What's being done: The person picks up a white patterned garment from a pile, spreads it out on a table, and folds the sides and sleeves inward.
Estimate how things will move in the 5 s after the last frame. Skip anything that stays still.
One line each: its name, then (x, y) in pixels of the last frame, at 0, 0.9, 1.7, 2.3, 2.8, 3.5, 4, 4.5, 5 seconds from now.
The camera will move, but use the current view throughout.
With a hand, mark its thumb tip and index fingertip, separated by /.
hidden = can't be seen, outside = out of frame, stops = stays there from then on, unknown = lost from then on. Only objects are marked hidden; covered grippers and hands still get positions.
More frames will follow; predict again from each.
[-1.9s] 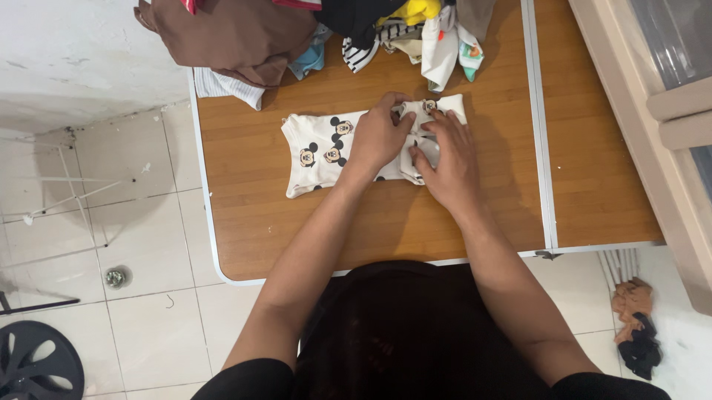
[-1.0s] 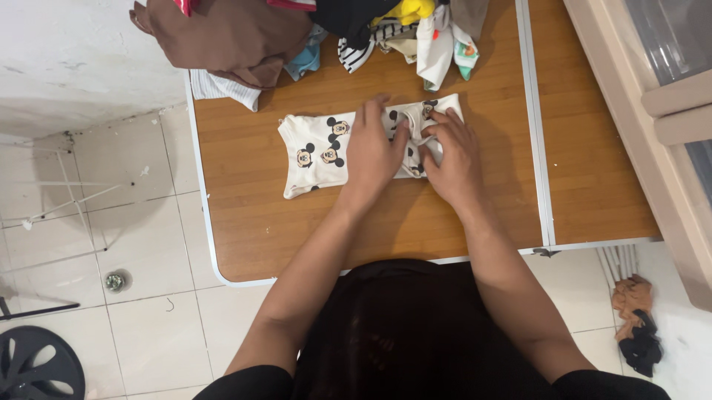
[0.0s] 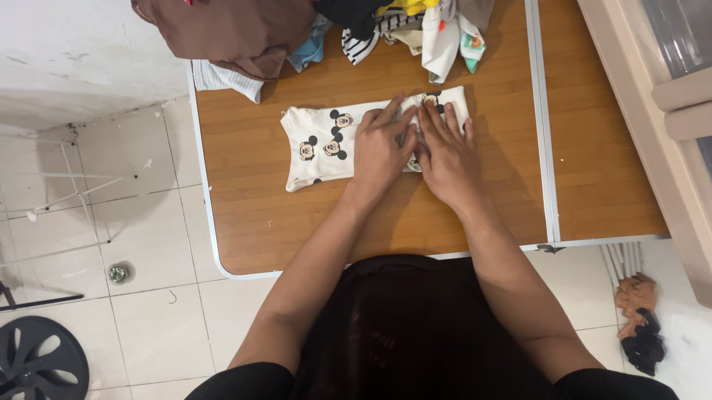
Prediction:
white Mickey Mouse print garment: (375, 139) (377, 138) (372, 137) (375, 139) (374, 138) (385, 139) (421, 131) (430, 137) (430, 135)
left hand: (412, 129)/(412, 108) (377, 133)/(367, 108) (368, 143)/(358, 118) (275, 123)/(291, 106) (283, 123)/(287, 105) (302, 113)/(317, 101) (435, 89)/(434, 79) (462, 85)/(457, 80) (422, 98)/(423, 92)
right hand: (419, 148)/(423, 108) (389, 159)/(414, 100) (387, 150)/(414, 102) (303, 200)/(292, 184) (294, 191)/(291, 183) (324, 190)/(318, 178) (448, 167)/(444, 147) (476, 163)/(465, 146) (475, 112)/(480, 92)

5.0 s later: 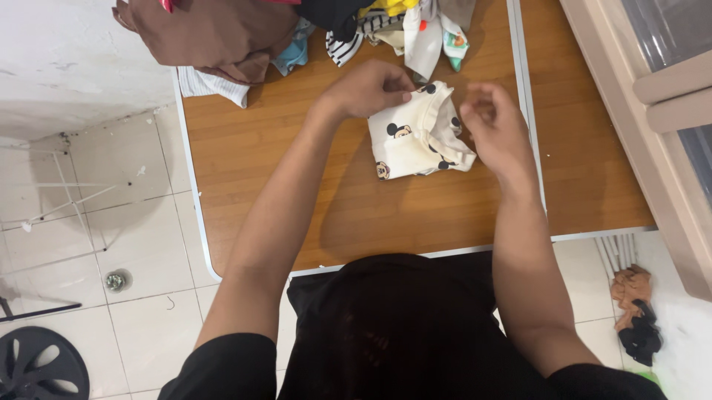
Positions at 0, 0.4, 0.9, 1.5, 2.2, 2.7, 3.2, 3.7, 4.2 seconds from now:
left hand: (409, 96)/(410, 91) (412, 100)/(414, 93) (410, 117)/(403, 91) (433, 149)/(424, 102) (436, 175)/(441, 131) (416, 155)/(440, 124) (429, 166)/(438, 127) stops
right hand: (461, 109)/(466, 89) (428, 95)/(439, 100) (446, 90)/(454, 79) (443, 84)/(448, 77) (449, 128)/(468, 115) (452, 142)/(465, 121) (445, 165)/(461, 120) (444, 162)/(460, 117) (451, 159)/(467, 119)

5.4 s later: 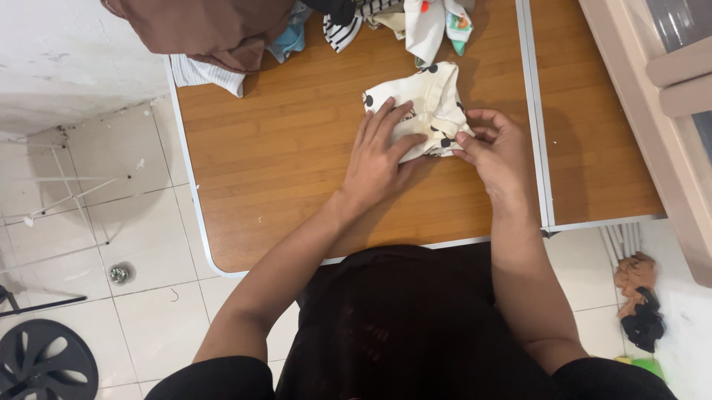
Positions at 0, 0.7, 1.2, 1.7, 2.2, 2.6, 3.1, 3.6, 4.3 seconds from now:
left hand: (417, 162)/(421, 138) (410, 146)/(412, 124) (422, 139)/(412, 95) (404, 129)/(404, 101) (397, 91)/(395, 81) (396, 97)/(382, 90) (399, 153)/(388, 101) (391, 163)/(395, 126) (409, 138)/(409, 98)
right hand: (458, 134)/(466, 117) (456, 134)/(465, 116) (418, 100)/(423, 69) (407, 96)/(407, 79) (410, 97)/(410, 81) (408, 100)/(411, 81) (408, 100)/(410, 81) (399, 106)/(410, 79) (422, 96)/(421, 74)

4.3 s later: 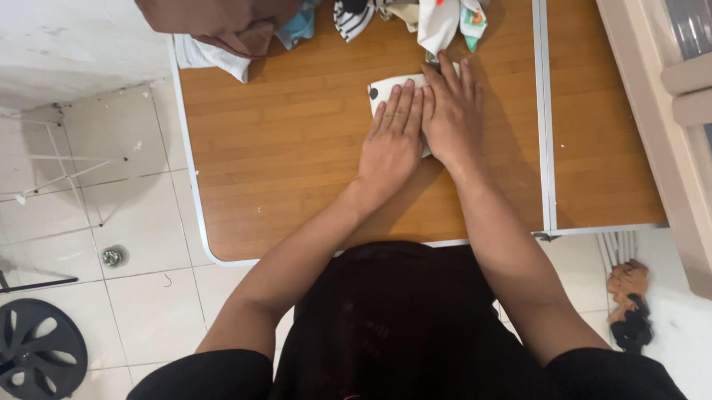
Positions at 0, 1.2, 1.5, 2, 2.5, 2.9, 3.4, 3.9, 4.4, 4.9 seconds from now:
white Mickey Mouse print garment: (419, 114) (426, 119) (428, 128) (412, 117) (406, 132) stops
left hand: (413, 131)/(415, 90) (424, 90)/(409, 69) (444, 111)/(423, 92) (404, 92)/(378, 77) (372, 106)/(364, 104) (387, 105)/(381, 85) (397, 78)/(379, 68) (363, 85)/(352, 81) (373, 139)/(369, 140) (382, 151)/(380, 135)
right hand: (428, 89)/(428, 66) (454, 92)/(469, 56) (449, 98)/(460, 66) (458, 123)/(467, 80) (444, 107)/(448, 81) (435, 98)/(444, 77) (448, 86)/(451, 77) (451, 95)/(474, 82) (435, 145)/(441, 127) (439, 147)/(436, 130)

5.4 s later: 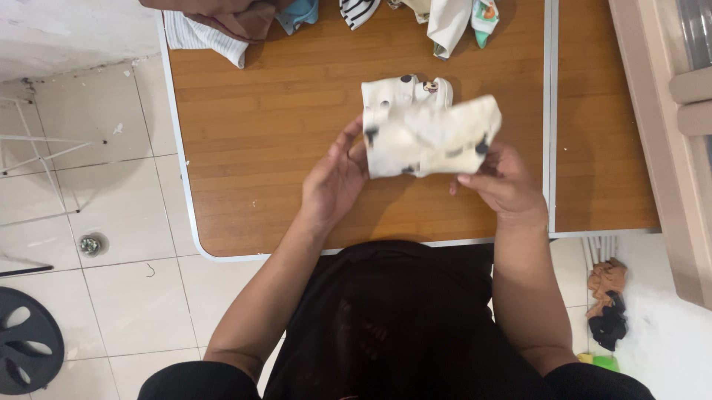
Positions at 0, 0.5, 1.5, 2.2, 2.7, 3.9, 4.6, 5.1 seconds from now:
white Mickey Mouse print garment: (421, 131) (410, 173) (405, 140) (398, 121) (386, 122) (401, 97) stops
left hand: (339, 148)/(371, 119) (385, 172)/(380, 136) (399, 57)/(378, 32) (387, 18)/outside (310, 36)/(299, 29) (266, 73)/(250, 77) (281, 73)/(254, 65) (457, 257)/(481, 211)
right hand: (460, 175)/(456, 148) (465, 155)/(463, 135) (425, 41)/(424, 29) (361, 164)/(374, 112) (378, 169)/(373, 107) (348, 106)/(341, 80) (327, 102)/(329, 61) (326, 101)/(329, 64)

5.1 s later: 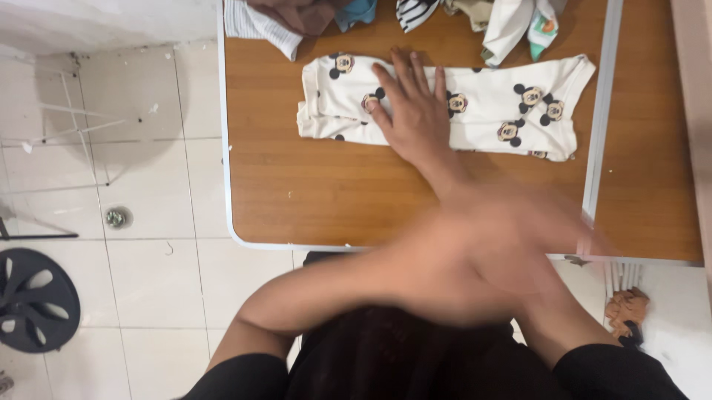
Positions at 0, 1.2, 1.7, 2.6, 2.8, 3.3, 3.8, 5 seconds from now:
left hand: (509, 284)/(545, 242) (325, 66)/(312, 37) (323, 53)/(319, 52) (327, 76)/(312, 52) (318, 76)/(306, 58) (319, 75)/(305, 51) (313, 82)/(289, 70) (317, 106)/(293, 78)
right hand: (371, 103)/(378, 66) (367, 93)/(370, 49) (362, 68)/(361, 56) (345, 79)/(345, 69) (337, 87)/(336, 68) (338, 95)/(335, 69) (331, 99)/(333, 73) (338, 104)/(344, 96)

